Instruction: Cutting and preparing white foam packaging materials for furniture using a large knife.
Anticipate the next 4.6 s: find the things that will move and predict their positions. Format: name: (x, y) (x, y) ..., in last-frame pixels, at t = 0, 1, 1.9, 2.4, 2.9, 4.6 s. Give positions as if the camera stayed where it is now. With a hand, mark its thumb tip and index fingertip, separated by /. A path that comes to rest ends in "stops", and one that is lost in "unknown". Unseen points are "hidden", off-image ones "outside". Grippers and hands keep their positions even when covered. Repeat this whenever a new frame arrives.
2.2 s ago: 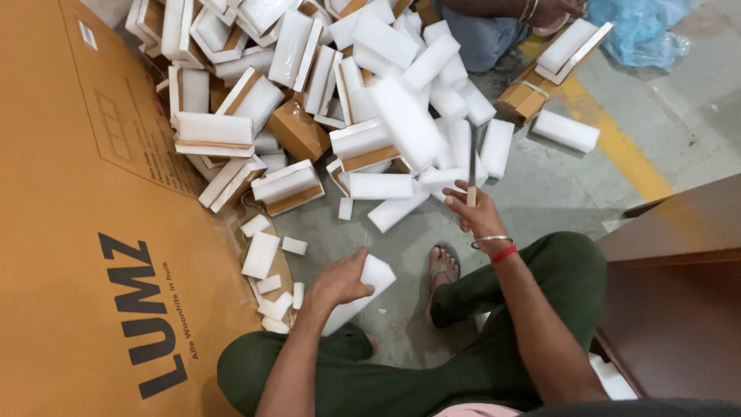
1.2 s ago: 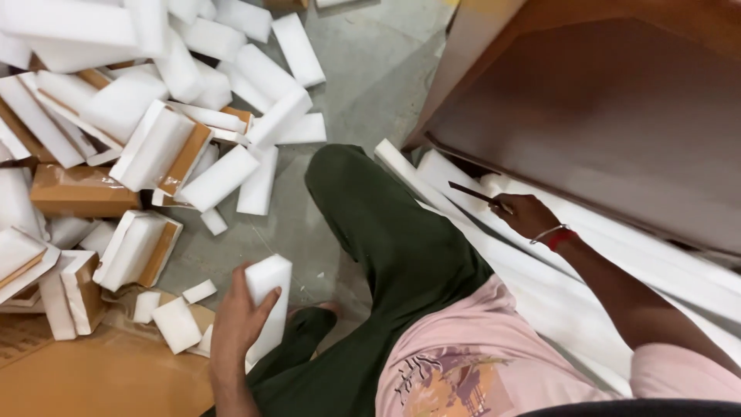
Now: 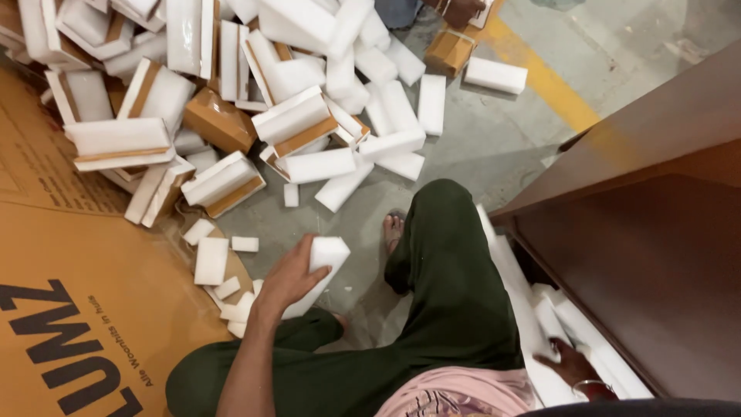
large knife with pale handle: hidden hidden (368, 163) (388, 178) (382, 198) (375, 211)
short white foam block: (317, 272) (301, 252) (295, 270) (309, 310) (318, 301) hidden
long white foam strip: (523, 319) (548, 250) (421, 143) (433, 165) (397, 182) hidden
left hand: (328, 270)/(316, 238) (309, 266)/(297, 221) (313, 276)/(302, 242) (325, 310)/(322, 269) (337, 292)/(330, 258) unknown
right hand: (533, 355)/(548, 338) (481, 230)/(492, 210) (409, 173)/(387, 148) (430, 187)/(408, 167) (369, 216)/(376, 198) (362, 221)/(367, 212)

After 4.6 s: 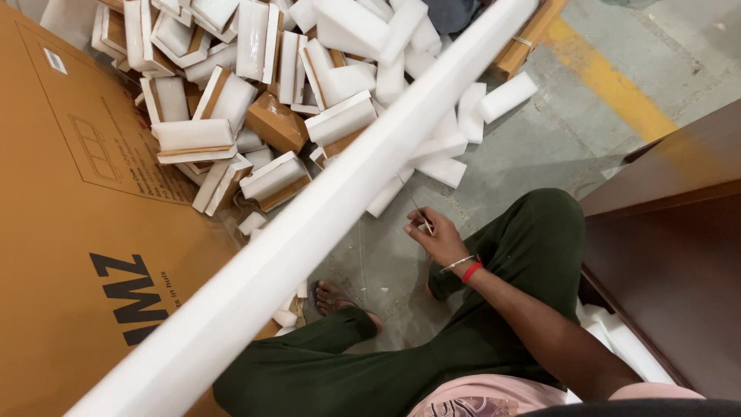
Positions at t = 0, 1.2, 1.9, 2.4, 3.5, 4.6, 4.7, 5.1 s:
large knife with pale handle: (423, 217) (452, 193) (422, 239) (437, 174) (439, 157) (431, 169) stops
short white foam block: hidden hidden (374, 272) (407, 236) (393, 199) (372, 220) stops
long white foam strip: hidden hidden (473, 154) (442, 152) (436, 133) (435, 138) stops
right hand: (410, 225)/(414, 217) (438, 206)/(435, 210) (400, 252)/(401, 213) (421, 215)/(419, 203) (413, 184)/(416, 171) (402, 196)/(409, 184) stops

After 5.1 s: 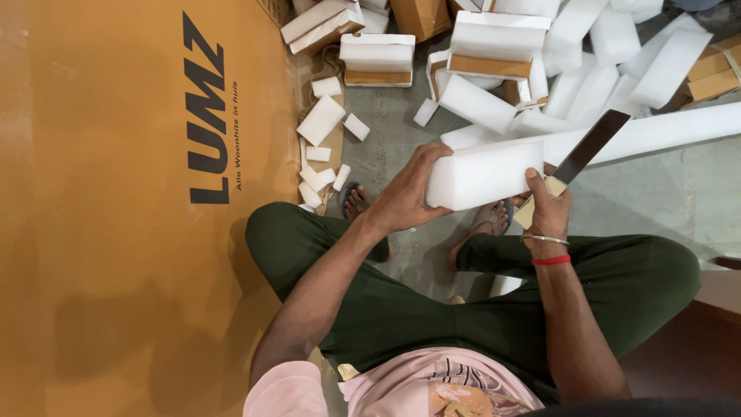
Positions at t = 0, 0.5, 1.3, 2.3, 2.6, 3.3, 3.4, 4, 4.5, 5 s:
large knife with pale handle: (575, 164) (575, 179) (517, 206) (543, 210) (495, 196) (469, 187) (470, 187) (469, 187) (466, 186) (461, 171)
short white foam block: (487, 176) (486, 178) (491, 183) (444, 198) (421, 184) (416, 189) stops
long white foam strip: (631, 138) (645, 132) (626, 142) (656, 148) (642, 145) (608, 151) stops
left hand: (454, 214)/(450, 152) (455, 216)/(456, 157) (447, 195)/(449, 141) (475, 203)/(457, 182) (451, 207)/(447, 160) (443, 209)/(444, 166) (444, 210)/(443, 166) (445, 207)/(444, 164) (443, 209)/(442, 166) (444, 208)/(444, 170)
right hand: (530, 171)/(536, 165) (527, 172)/(536, 170) (534, 175)/(520, 168) (502, 202)/(516, 208) (488, 220)/(502, 202) (469, 218)/(478, 207) (469, 219)/(477, 207) (473, 225)/(478, 214) (468, 224)/(477, 219) (465, 207)/(473, 198)

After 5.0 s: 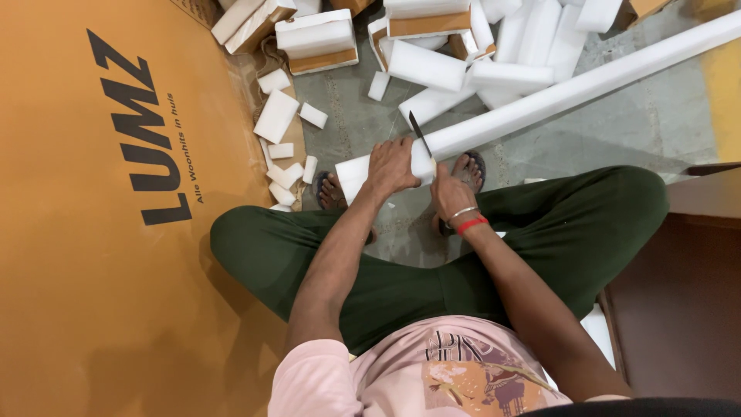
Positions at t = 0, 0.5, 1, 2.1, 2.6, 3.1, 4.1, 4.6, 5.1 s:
large knife with pale handle: (426, 146) (433, 162) (430, 166) (470, 124) (472, 127) (463, 134) (484, 111) (496, 109) (506, 108)
short white foam block: (386, 174) (387, 173) (387, 175) (400, 166) (413, 183) (452, 197) (470, 177) (469, 166) (469, 160)
long white foam strip: (562, 96) (580, 99) (576, 101) (655, 93) stops
short white foam block: hidden hidden hidden (437, 150) (458, 151) (378, 179) outside stops
left hand: (416, 186)/(409, 148) (417, 185)/(412, 147) (416, 188)/(411, 151) (420, 165)/(399, 125) (431, 163)/(428, 133) (394, 167)/(381, 142) (405, 129)/(405, 134) unknown
right hand: (437, 182)/(443, 170) (443, 196)/(449, 186) (442, 191)/(445, 188) (464, 163)/(468, 156) (449, 155)/(451, 145) (456, 162)/(472, 151) (492, 159)/(499, 130) (510, 154)/(522, 124) (512, 144)/(526, 112)

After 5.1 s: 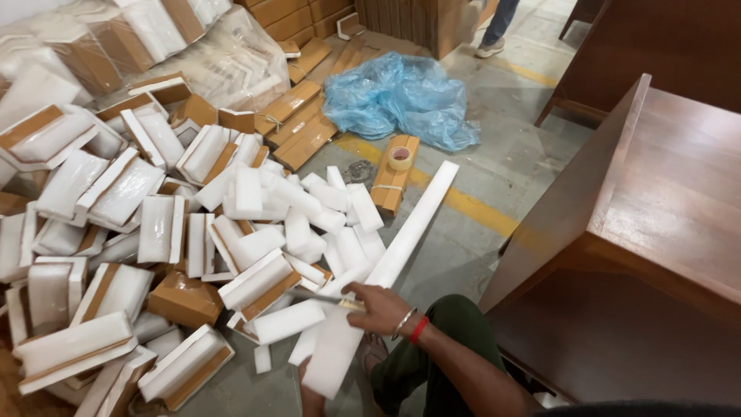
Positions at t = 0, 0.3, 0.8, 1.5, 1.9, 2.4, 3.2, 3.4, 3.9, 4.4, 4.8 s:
large knife with pale handle: (331, 300) (337, 277) (334, 282) (332, 297) (339, 281) (419, 132) (294, 332) (294, 329) (307, 312) stops
short white foam block: (335, 351) (313, 335) (312, 329) (312, 350) (310, 343) (306, 337) (305, 346) (307, 346) (314, 333) (308, 335) (309, 336)
long white foam strip: (396, 257) (377, 263) (368, 284) (372, 293) (379, 275) (369, 282) (367, 281) (370, 278) (356, 277) (342, 279) (344, 281)
right hand: (352, 319)/(347, 292) (349, 297)/(345, 279) (346, 307)/(342, 293) (344, 316)/(343, 304) (349, 299)/(349, 290) (388, 144)/(390, 142) (331, 357)/(297, 319) (332, 353)/(300, 322) (341, 341)/(316, 306) (338, 335)/(311, 303) (338, 336)/(308, 304)

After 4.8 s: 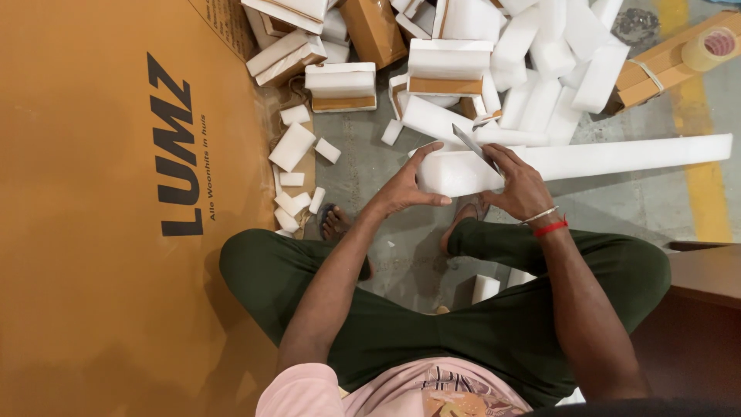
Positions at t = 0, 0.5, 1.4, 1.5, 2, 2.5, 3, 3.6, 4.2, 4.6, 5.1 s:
large knife with pale handle: (477, 149) (471, 146) (513, 165) (547, 174) (478, 218) (475, 216) (472, 229) (448, 238) (488, 205) (449, 195) (445, 199)
short white foam block: (461, 173) (460, 170) (451, 184) (453, 184) (473, 184) (477, 186) (478, 188) (436, 212) (406, 200) (398, 206) (394, 205)
long white foam strip: (581, 160) (582, 161) (568, 178) (567, 177) (584, 171) (619, 155) (645, 113) (579, 94) (603, 126) (570, 158) (556, 157)
left hand: (448, 204)/(441, 144) (446, 166)/(442, 151) (434, 186)/(425, 166) (436, 184)/(423, 164) (460, 190)/(448, 166) (456, 197)/(449, 163) (467, 205)/(452, 148) (464, 214)/(450, 165) (439, 211)/(431, 173) (425, 216)/(425, 181) (422, 217)/(422, 183)
right hand: (483, 195)/(484, 146) (483, 194)/(482, 146) (479, 192)/(506, 157) (501, 178)/(519, 170) (502, 191)/(487, 199) (501, 189)/(490, 181) (472, 201)/(482, 185) (439, 216)/(448, 197) (481, 226)/(492, 208) (452, 230)/(462, 223) (452, 238)/(457, 225)

